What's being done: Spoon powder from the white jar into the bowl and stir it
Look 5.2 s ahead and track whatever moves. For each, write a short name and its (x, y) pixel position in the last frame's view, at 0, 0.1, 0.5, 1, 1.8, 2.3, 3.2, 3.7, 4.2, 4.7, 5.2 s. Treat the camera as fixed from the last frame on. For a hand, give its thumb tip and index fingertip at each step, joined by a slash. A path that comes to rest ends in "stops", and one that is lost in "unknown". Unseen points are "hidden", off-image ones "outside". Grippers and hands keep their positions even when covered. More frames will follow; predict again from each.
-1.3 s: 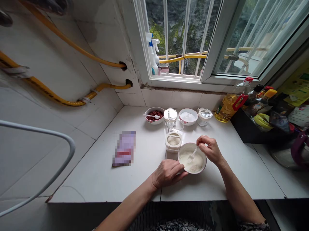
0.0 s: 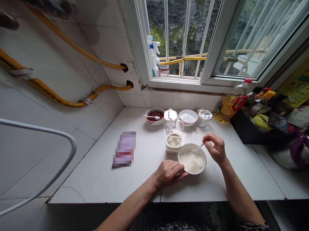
small white plastic spoon: (198, 149) (199, 151) (196, 153) (193, 146) (198, 146) (194, 154) (187, 136) (192, 142) (191, 153) (194, 151) (194, 150)
right hand: (206, 141)/(203, 144) (205, 143)/(203, 147) (201, 144)/(200, 147) (201, 138)/(199, 139) (207, 140)/(204, 141) (199, 145)/(197, 147) (197, 136)/(195, 135) (202, 140)/(199, 140) (197, 146)/(194, 149) (201, 143)/(198, 145) (200, 142)/(199, 145)

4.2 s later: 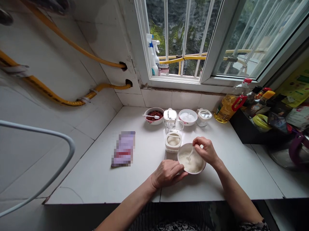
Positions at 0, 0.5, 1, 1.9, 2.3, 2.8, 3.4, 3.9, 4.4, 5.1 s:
small white plastic spoon: (191, 153) (194, 150) (194, 150) (182, 141) (195, 147) (193, 149) (188, 139) (191, 142) (191, 152) (194, 151)
right hand: (197, 145)/(194, 149) (200, 142)/(198, 145) (200, 142)/(198, 145) (191, 142)/(187, 144) (202, 141)/(199, 143) (201, 142)/(198, 144) (198, 136)/(197, 136) (201, 139)/(199, 139) (197, 145)/(194, 147) (200, 143)/(198, 145)

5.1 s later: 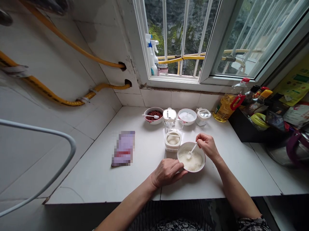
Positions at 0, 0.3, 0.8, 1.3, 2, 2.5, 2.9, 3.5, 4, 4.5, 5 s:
small white plastic spoon: (193, 150) (193, 148) (190, 151) (190, 142) (193, 145) (192, 147) (189, 141) (191, 139) (190, 150) (190, 149) (190, 142)
right hand: (199, 142)/(197, 143) (199, 141)/(198, 142) (196, 144)/(194, 146) (198, 136)/(196, 136) (199, 140)/(196, 141) (199, 140)/(196, 141) (197, 136)/(196, 136) (201, 137)/(198, 137) (195, 143)/(193, 146) (195, 143)/(193, 145) (198, 136)/(197, 136)

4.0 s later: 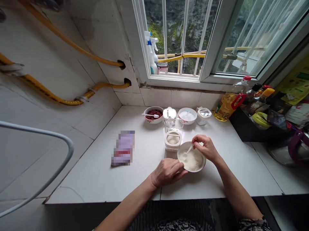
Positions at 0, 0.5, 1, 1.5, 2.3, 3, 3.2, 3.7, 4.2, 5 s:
small white plastic spoon: (190, 150) (190, 149) (190, 141) (185, 138) (195, 151) (193, 154) (194, 151) (186, 137) (187, 138) (192, 149)
right hand: (196, 143)/(193, 146) (195, 143)/(193, 145) (199, 135)/(197, 136) (195, 139)/(192, 140) (201, 143)/(199, 144) (197, 145)/(195, 147) (199, 141)/(198, 143) (195, 135)/(195, 135) (197, 138)/(196, 138) (200, 143)/(198, 144)

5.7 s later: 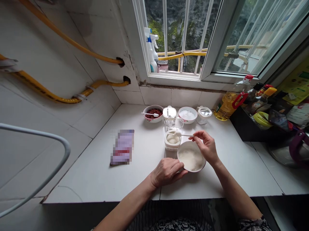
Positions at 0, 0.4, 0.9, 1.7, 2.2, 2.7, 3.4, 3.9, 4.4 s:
small white plastic spoon: (183, 135) (189, 139) (189, 150) (184, 136) (190, 142) (187, 151) (191, 148) (192, 147) (183, 138)
right hand: (194, 137)/(194, 136) (199, 138)/(197, 137) (196, 145)/(194, 147) (194, 136)/(194, 136) (199, 139)/(198, 140) (195, 146)/(192, 149) (200, 143)/(197, 144) (199, 141)/(198, 143) (192, 140)/(190, 139)

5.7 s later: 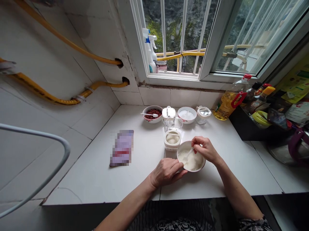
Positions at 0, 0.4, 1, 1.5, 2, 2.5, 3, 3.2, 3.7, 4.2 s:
small white plastic spoon: (190, 152) (191, 150) (183, 136) (184, 138) (189, 156) (193, 149) (187, 137) (182, 140) (194, 148) (192, 153)
right hand: (196, 147)/(193, 149) (198, 142)/(196, 143) (193, 137)/(193, 136) (195, 138)/(194, 138) (196, 150)/(193, 153) (200, 141)/(199, 143) (196, 135)/(195, 135) (191, 140)/(188, 141) (202, 141)/(200, 144) (198, 145)/(197, 148)

